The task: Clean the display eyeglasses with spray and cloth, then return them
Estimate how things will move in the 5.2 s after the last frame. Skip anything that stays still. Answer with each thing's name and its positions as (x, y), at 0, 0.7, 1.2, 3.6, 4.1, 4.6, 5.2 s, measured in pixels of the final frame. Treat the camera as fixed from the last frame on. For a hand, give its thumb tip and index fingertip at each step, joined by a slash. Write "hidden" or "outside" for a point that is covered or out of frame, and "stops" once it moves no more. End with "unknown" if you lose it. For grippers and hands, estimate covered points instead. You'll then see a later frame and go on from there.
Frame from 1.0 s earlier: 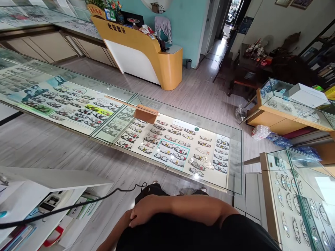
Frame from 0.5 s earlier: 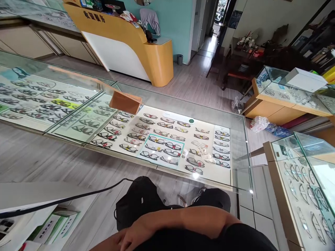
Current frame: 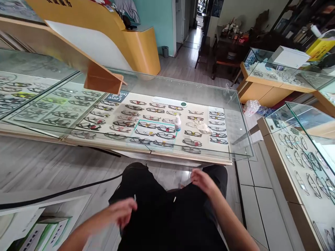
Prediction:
black eyeglasses with yellow tag: (217, 113) (217, 113) (217, 113) (217, 113) (214, 112) (201, 112) (151, 172)
right hand: (192, 171)/(193, 174) (219, 162)/(221, 163) (220, 166)/(221, 167) (219, 115)/(218, 114) (215, 114)/(213, 114) (198, 120)/(199, 114) (159, 194)/(156, 170)

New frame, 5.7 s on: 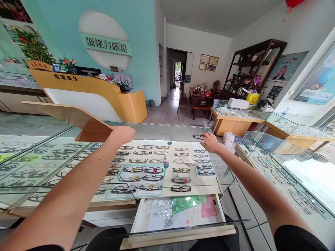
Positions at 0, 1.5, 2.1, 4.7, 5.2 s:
cream cleaning cloth: (188, 161) (179, 140) (171, 128) (149, 139) (149, 139)
left hand: (136, 132)/(131, 135) (176, 139)/(175, 131) (176, 113)/(175, 116) unknown
right hand: (201, 142)/(200, 140) (184, 132)/(185, 135) (183, 130)/(182, 132) (165, 222)/(169, 212) (169, 183)/(169, 180)

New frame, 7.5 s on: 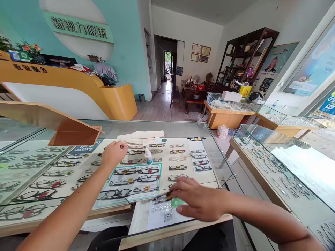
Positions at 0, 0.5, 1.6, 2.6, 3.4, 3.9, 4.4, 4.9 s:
dark eyeglasses with yellow tag: (163, 199) (196, 143) stops
thin-framed eyeglasses: (197, 151) (197, 151) (197, 151) (196, 151) (198, 151) (171, 176) (173, 188) (196, 147)
left hand: (125, 146)/(124, 148) (124, 149)/(115, 148) stops
right hand: (176, 213)/(169, 200) (196, 149)/(198, 147) (184, 190)/(183, 181) (193, 152)/(195, 150) (194, 151)/(194, 149) (170, 187)/(167, 177) (181, 196)/(175, 191) (192, 157)/(196, 148)

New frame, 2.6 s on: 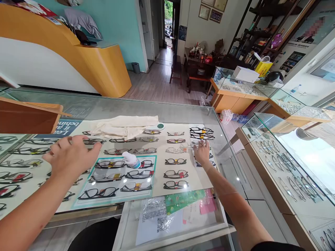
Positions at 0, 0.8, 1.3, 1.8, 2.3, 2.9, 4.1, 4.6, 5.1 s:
thin-framed eyeglasses: (199, 144) (201, 144) (166, 180) (167, 243) (201, 145) stops
thin dark-rimmed eyeglasses: (201, 150) (201, 150) (201, 150) (201, 150) (201, 150) (201, 150) (201, 149) (172, 200) (197, 171)
right hand: (195, 145)/(197, 142) (196, 144)/(196, 140) (165, 193)/(162, 178) outside/(171, 233) (196, 159)/(201, 145) outside/(175, 237) (197, 153)/(200, 149) (172, 224)/(172, 201) (202, 201)/(198, 176)

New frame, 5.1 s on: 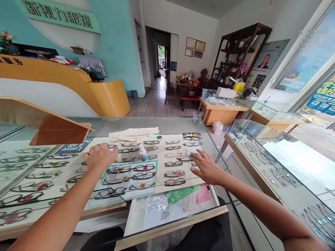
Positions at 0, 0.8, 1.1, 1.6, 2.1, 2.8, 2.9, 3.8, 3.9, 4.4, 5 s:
thin dark-rimmed eyeglasses: (188, 158) (194, 148) stops
black eyeglasses with red tag: (196, 156) (196, 156) (196, 156) (196, 158) (185, 169) (194, 157) (195, 156) (196, 152) stops
black eyeglasses with red tag: (198, 162) (198, 162) (198, 162) (198, 162) (198, 162) (198, 162) (198, 162) (198, 162) (198, 162) (198, 163) (173, 198)
right hand: (190, 169)/(188, 159) (177, 211)/(176, 203) (189, 173)/(192, 164) (194, 162)/(196, 160) (183, 180)/(183, 171) (195, 168)/(194, 160) (195, 165)/(195, 159) (188, 188)/(187, 181) (190, 179)/(189, 171) (200, 175)/(197, 165) (182, 214)/(178, 198)

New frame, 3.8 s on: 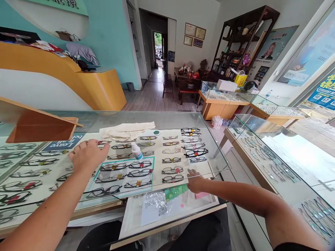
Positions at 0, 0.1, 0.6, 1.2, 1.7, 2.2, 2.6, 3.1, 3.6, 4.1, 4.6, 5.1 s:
black eyeglasses with yellow tag: (191, 130) (191, 130) (191, 130) (191, 130) (191, 130) (191, 130) (191, 130) (188, 128) (186, 122) stops
dark eyeglasses with yellow tag: (192, 134) (192, 134) (192, 134) (192, 134) (192, 134) (192, 134) (192, 134) (192, 134) (192, 134) (188, 131) (186, 125) (187, 125)
thin-framed eyeglasses: (192, 140) (192, 140) (192, 140) (192, 140) (192, 140) (192, 140) (192, 140) (192, 140) (192, 140) (192, 140) (192, 140) (187, 132)
black eyeglasses with red tag: (198, 160) (198, 160) (197, 160) (169, 203) (197, 161) (194, 152) stops
right hand: (186, 186)/(185, 179) (189, 177)/(187, 168) (198, 171)/(195, 162) (178, 218)/(175, 200) (200, 173)/(199, 164) (195, 164)/(195, 154) (196, 152)/(195, 148) (188, 132)/(189, 130) (187, 126)/(188, 124) (190, 130)/(190, 130) (190, 128)/(189, 129) (191, 132)/(190, 132)

